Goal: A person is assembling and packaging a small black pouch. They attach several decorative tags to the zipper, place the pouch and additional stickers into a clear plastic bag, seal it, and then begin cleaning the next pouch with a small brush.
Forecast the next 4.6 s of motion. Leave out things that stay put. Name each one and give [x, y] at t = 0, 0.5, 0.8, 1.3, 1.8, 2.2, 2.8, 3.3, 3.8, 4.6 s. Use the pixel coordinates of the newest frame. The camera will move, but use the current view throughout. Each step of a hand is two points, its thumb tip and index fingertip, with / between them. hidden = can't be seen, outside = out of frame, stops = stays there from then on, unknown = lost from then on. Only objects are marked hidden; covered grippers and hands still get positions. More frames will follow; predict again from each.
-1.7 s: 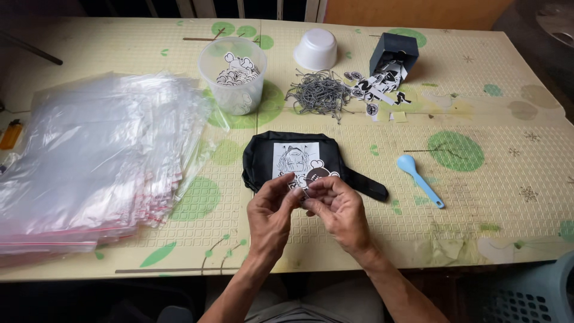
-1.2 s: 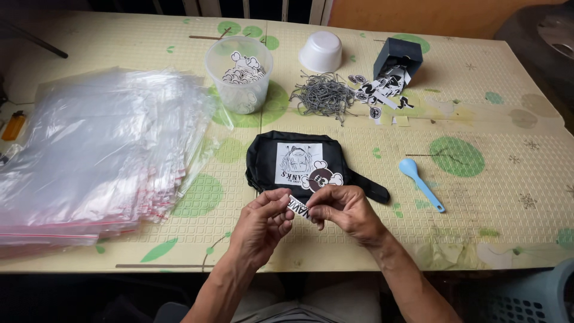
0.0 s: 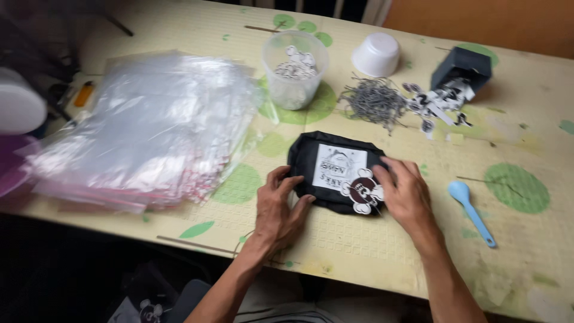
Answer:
black pouch with white print and skull tag: [339, 172] [343, 173] [341, 172] [362, 179] [402, 195] [402, 195] [402, 195] [401, 190] [383, 185] [371, 184]
clear zip bag with red seal: hidden hidden [152, 143] [176, 152] [277, 160] [294, 168] [294, 162] [290, 158] [285, 153] [279, 158]
left hand: [313, 197]/[302, 178] [219, 142]/[215, 130] [123, 172]/[131, 171] [187, 152]/[177, 161] [281, 145]/[276, 156] [303, 153]/[295, 158] [299, 172]/[296, 164] [310, 174]/[326, 166] [330, 183]/[334, 172] [326, 183]/[339, 161]
right hand: [378, 171]/[381, 161] [396, 192]/[392, 179] [393, 198]/[392, 175] [419, 211]/[418, 195] [459, 214]/[466, 203] [331, 179]/[340, 172] [330, 178]/[340, 175] [367, 209]/[370, 199] [366, 209]/[362, 202] [352, 206]/[334, 200]

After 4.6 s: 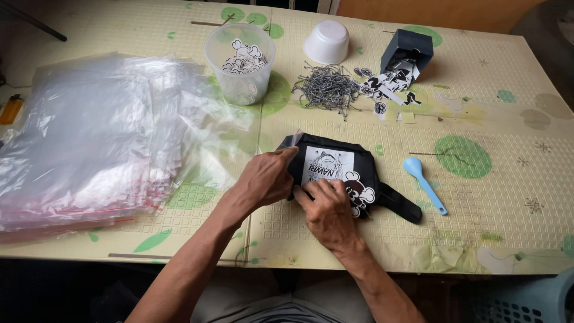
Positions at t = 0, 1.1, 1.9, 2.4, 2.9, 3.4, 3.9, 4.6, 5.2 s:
black pouch with white print and skull tag: [328, 172] [303, 169] [299, 179] [299, 180] [297, 180] [284, 178] [282, 177] [285, 176] [273, 173]
clear zip bag with red seal: [233, 157] [228, 163] [224, 171] [224, 171] [223, 167] [231, 163] [235, 164] [237, 165] [241, 163]
left hand: [283, 176]/[295, 153] [281, 165]/[286, 154] [282, 158]/[277, 146] [280, 160]/[271, 149] [273, 155]/[273, 150] [277, 151]/[281, 147] [267, 185]/[266, 178] [282, 182]/[282, 177] [285, 180]/[286, 172]
right hand: [310, 196]/[293, 192] [347, 172]/[352, 159] [342, 181]/[345, 166] [341, 183]/[344, 167] [339, 185]/[344, 169] [325, 178]/[335, 158] [326, 184]/[331, 165] [325, 194]/[330, 174] [311, 193]/[320, 173]

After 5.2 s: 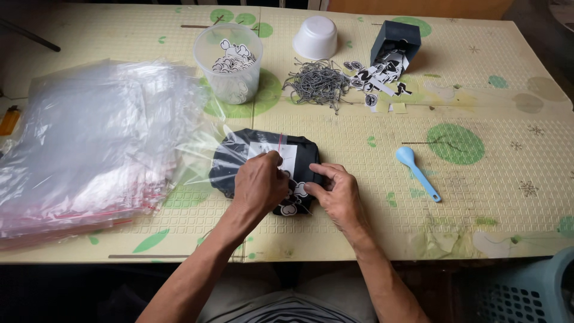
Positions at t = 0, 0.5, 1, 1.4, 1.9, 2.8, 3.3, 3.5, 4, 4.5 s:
black pouch with white print and skull tag: [266, 169] [257, 166] [266, 166] [277, 174] [263, 169] [265, 164] [264, 160] [262, 158] [273, 164] [269, 156]
clear zip bag with red seal: [233, 160] [229, 159] [237, 155] [244, 160] [241, 157] [244, 152] [243, 147] [243, 146] [255, 152] [248, 146]
left hand: [277, 174]/[278, 167] [276, 174]/[276, 168] [279, 177]/[279, 168] [293, 130]/[289, 125] [311, 132]/[297, 144] [296, 169]/[295, 169] [297, 178]/[296, 167] [293, 174]/[294, 168] [269, 194]/[262, 186] [265, 210]/[260, 204]
right hand: [304, 185]/[311, 166] [295, 181]/[303, 161] [303, 184]/[312, 164] [315, 188]/[323, 168] [298, 187]/[307, 166] [306, 198]/[318, 168] [299, 191]/[314, 164] [296, 188]/[319, 157] [300, 204]/[314, 169] [292, 193]/[305, 167]

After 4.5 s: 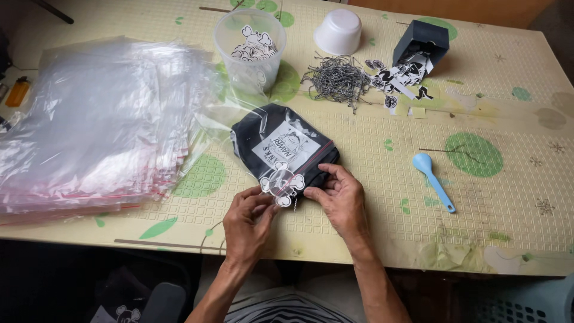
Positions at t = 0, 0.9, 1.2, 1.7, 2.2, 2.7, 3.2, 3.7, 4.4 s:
black pouch with white print and skull tag: [284, 151] [272, 154] [269, 156] [270, 154] [283, 165] [290, 171] [310, 190] [299, 183] [291, 165]
clear zip bag with red seal: [265, 139] [259, 141] [258, 141] [259, 139] [270, 157] [274, 164] [296, 187] [297, 187] [299, 169]
left hand: [277, 206]/[272, 199] [265, 199]/[254, 177] [261, 204]/[252, 182] [272, 209]/[255, 186] [298, 226]/[285, 210] [316, 237]/[305, 215] [368, 267]/[364, 240] [225, 154]/[209, 145] [253, 159]/[241, 125]
right hand: [305, 190]/[320, 165] [337, 172]/[340, 152] [314, 181]/[309, 154] [317, 171]/[319, 166] [337, 168]/[339, 149] [340, 171]/[354, 165] [366, 189]/[375, 188] [351, 177]/[369, 167] [355, 171]/[382, 144]

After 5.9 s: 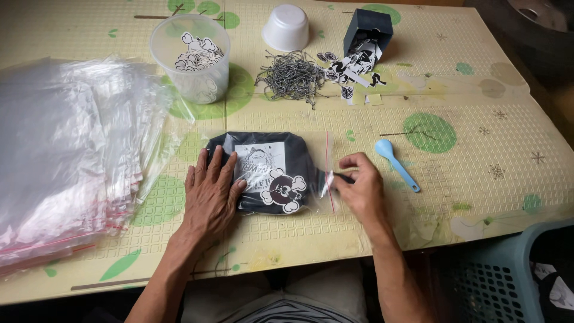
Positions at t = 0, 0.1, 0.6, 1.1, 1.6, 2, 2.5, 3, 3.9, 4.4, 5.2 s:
left hand: [245, 182]/[235, 155] [246, 182]/[235, 155] [245, 183]/[235, 155] [245, 183]/[235, 156] [245, 183]/[235, 156] [245, 183]/[235, 156] [245, 183]/[235, 156] [247, 183]/[239, 155] [323, 134]/[324, 130] [325, 132]/[323, 132] [333, 132]/[327, 133]
right hand: [330, 175]/[339, 161] [330, 164]/[351, 154] [330, 181]/[334, 171] [323, 171]/[327, 153] [326, 155]/[327, 154] [313, 148]/[319, 147] [294, 159]/[295, 151] [312, 163]/[324, 157] [318, 169]/[343, 157] [329, 127]/[329, 134] [329, 136]/[328, 140]

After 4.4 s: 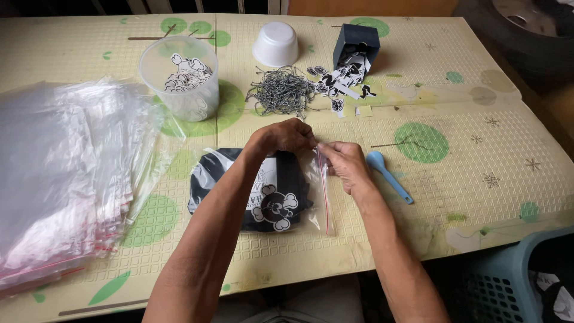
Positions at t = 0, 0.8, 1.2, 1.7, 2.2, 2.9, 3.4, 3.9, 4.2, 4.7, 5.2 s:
right hand: [317, 143]/[318, 149] [318, 152]/[317, 155] [316, 151]/[317, 159] [320, 154]/[321, 165] [319, 162]/[322, 178] [317, 177]/[323, 193] [325, 191]/[328, 212] [324, 204]/[324, 226] [323, 208]/[325, 227] [326, 217]/[325, 235] [325, 184]/[325, 199]

